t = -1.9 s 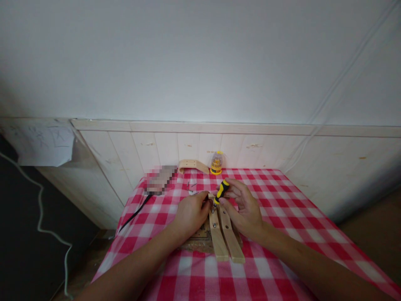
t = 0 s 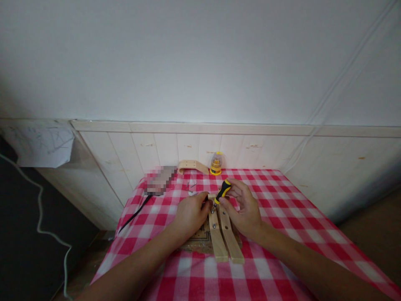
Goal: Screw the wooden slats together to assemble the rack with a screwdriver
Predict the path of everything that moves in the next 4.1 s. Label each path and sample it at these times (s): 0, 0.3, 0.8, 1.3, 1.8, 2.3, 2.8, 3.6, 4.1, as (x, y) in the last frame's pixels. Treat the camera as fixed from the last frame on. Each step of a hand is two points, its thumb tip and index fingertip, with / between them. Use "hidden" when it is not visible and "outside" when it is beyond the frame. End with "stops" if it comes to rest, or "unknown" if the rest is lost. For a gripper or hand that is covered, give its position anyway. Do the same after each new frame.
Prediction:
yellow and black screwdriver: (221, 193) (222, 202) (221, 207) (220, 205) (220, 205) (224, 193) (221, 194) stops
right hand: (223, 197)/(227, 179) (222, 204)/(227, 184) (223, 209)/(223, 190) (221, 209)/(222, 189) (219, 208)/(223, 187) (223, 196)/(229, 178) (222, 197)/(226, 180) (220, 199)/(223, 181) (219, 199)/(224, 180)

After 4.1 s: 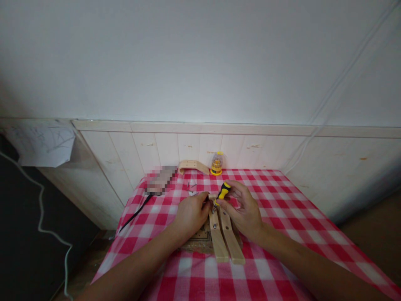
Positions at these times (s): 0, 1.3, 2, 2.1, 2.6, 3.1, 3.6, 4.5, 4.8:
yellow and black screwdriver: (221, 195) (242, 178) (224, 204) (224, 205) (223, 206) (223, 210) (222, 210) (222, 208) (231, 196)
right hand: (220, 199)/(225, 181) (237, 181)/(248, 163) (224, 209)/(231, 185) (224, 209)/(231, 185) (225, 211)/(230, 188) (226, 214)/(228, 192) (225, 214)/(225, 192) (218, 212)/(227, 191) (228, 202)/(239, 184)

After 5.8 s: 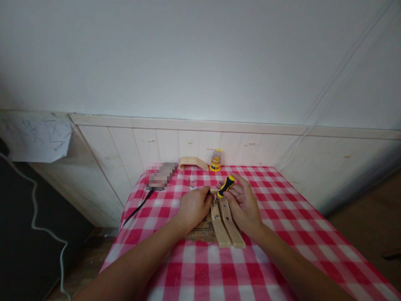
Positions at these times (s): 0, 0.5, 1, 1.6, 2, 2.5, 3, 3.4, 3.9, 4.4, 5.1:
yellow and black screwdriver: (225, 187) (223, 187) (223, 188) (223, 189) (223, 189) (235, 187) (228, 195) (226, 198) stops
right hand: (225, 191)/(231, 173) (224, 192)/(228, 173) (224, 191)/(228, 173) (222, 192)/(229, 175) (221, 194)/(229, 177) (234, 190)/(243, 173) (228, 199)/(236, 179) (227, 203)/(231, 183) (227, 204)/(231, 184) (224, 202)/(231, 183) (223, 202)/(230, 183)

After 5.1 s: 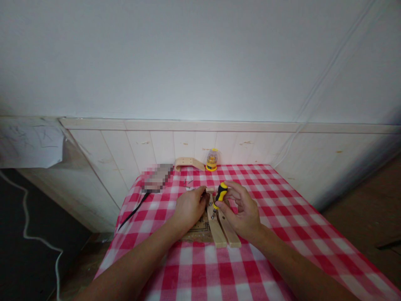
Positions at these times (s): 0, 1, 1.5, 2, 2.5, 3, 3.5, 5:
yellow and black screwdriver: (219, 196) (221, 189) (219, 188) (218, 189) (218, 188) (218, 188) (218, 189) (221, 196)

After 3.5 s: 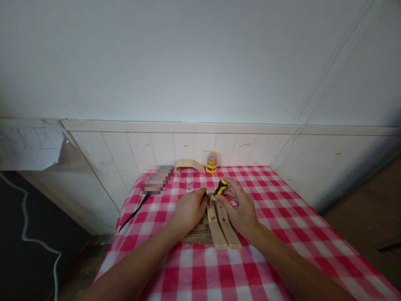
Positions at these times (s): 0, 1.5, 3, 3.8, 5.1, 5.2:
yellow and black screwdriver: (219, 191) (221, 197) (219, 199) (235, 182) (218, 189) (218, 189)
right hand: (218, 195)/(222, 178) (222, 202)/(225, 181) (219, 203)/(222, 182) (235, 188)/(245, 171) (221, 194)/(221, 177) (220, 194)/(221, 177)

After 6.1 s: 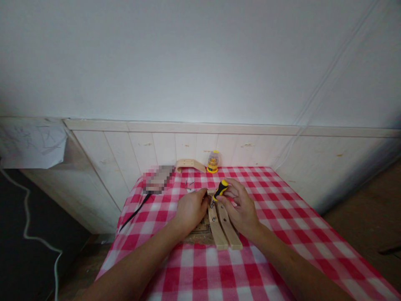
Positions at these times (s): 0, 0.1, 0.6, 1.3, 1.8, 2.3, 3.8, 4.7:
yellow and black screwdriver: (219, 191) (219, 191) (219, 193) (222, 199) (222, 199) (221, 200) (221, 191) (221, 191)
right hand: (220, 195)/(224, 179) (220, 196)/(223, 178) (219, 197)/(221, 180) (223, 202)/(227, 182) (222, 204)/(225, 184) (220, 203)/(224, 183) (222, 195)/(224, 178) (219, 195)/(228, 179)

